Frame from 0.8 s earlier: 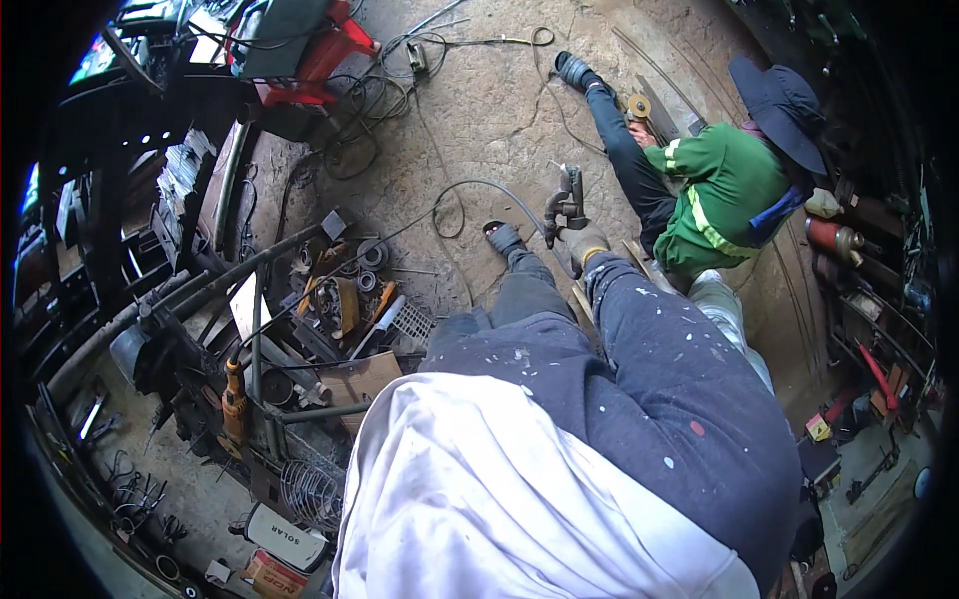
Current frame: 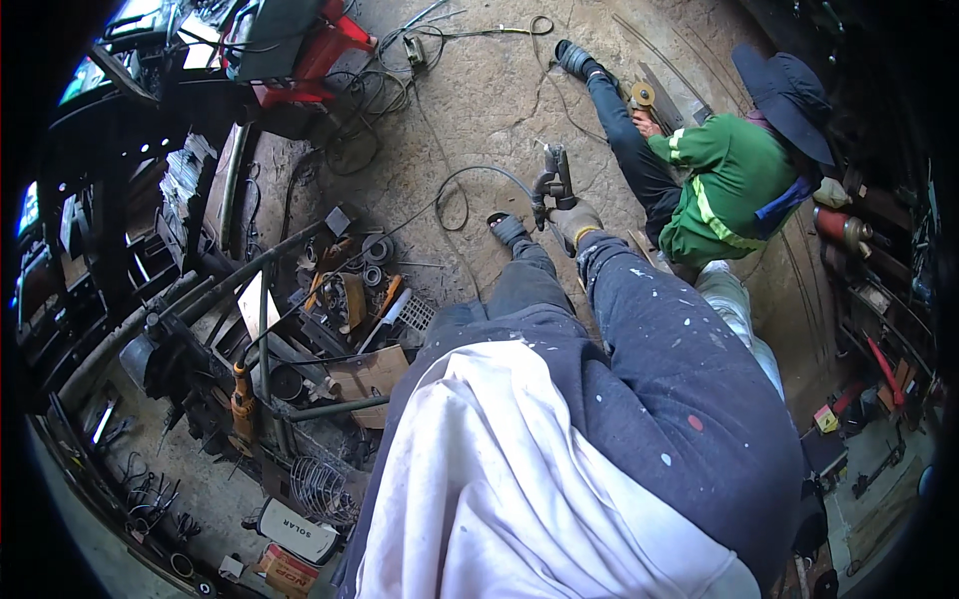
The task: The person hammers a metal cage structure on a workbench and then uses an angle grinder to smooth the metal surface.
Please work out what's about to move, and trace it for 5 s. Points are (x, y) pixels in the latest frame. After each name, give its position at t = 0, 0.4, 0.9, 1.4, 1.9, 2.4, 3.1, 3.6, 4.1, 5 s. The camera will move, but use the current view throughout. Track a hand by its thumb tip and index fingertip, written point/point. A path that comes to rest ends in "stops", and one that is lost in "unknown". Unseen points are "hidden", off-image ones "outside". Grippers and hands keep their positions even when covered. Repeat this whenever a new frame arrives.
black welding electrode holder with cable: (554, 180) (556, 180) (548, 183) (525, 186) (523, 187) (522, 177) (494, 159) (458, 186) (501, 211) (511, 224)
right hand: (550, 213)/(562, 211) (550, 213)/(564, 211) (548, 222)/(557, 215) (532, 225)/(543, 216) (529, 224)/(543, 214) (524, 208)/(541, 200) (511, 194)/(526, 184) (450, 231)/(465, 215) (503, 224)/(525, 212) (521, 252)/(531, 249)

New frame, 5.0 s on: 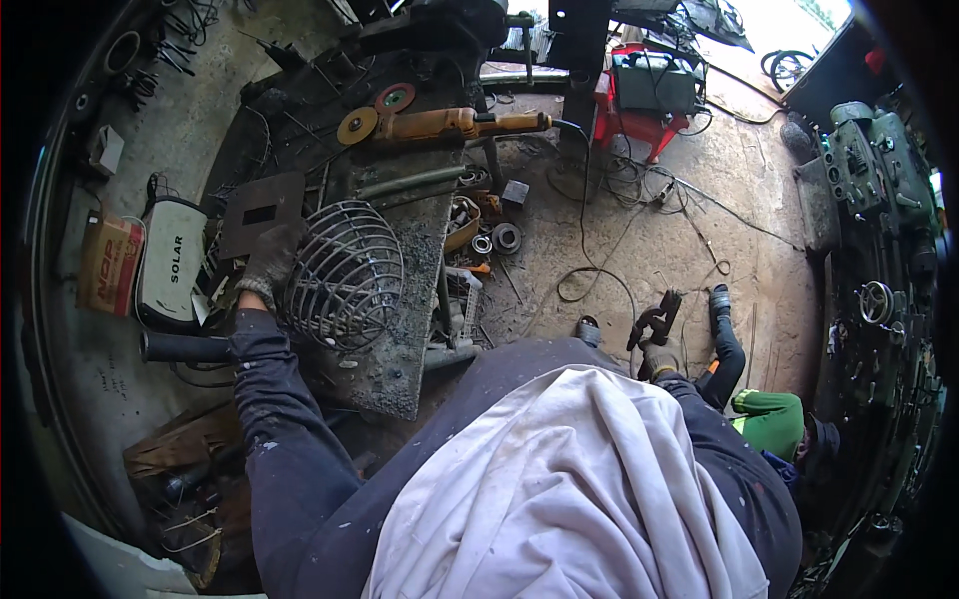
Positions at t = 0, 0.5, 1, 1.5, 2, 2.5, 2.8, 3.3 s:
dome-shaped metal wire cage: (343, 276) (349, 304) (358, 330) (351, 345) (350, 354) (351, 341) (345, 343) (336, 351)
black welding electrode holder with cable: (658, 319) (657, 301) (652, 291) (654, 280) (664, 277) (653, 277) (653, 276) (644, 289)
left hand: (301, 243)/(300, 235) (326, 290)/(310, 305) (335, 353)/(321, 360) (319, 379)/(301, 382) (307, 359)/(289, 360) (303, 353)/(287, 365) (300, 353)/(281, 366) (292, 353)/(281, 361)
right hand: (643, 340)/(647, 345) (646, 323)/(651, 327) (646, 315)/(647, 311) (648, 307)/(644, 292) (658, 308)/(661, 308) (653, 319)/(657, 318) (643, 321)/(647, 319) (639, 315)/(644, 312)

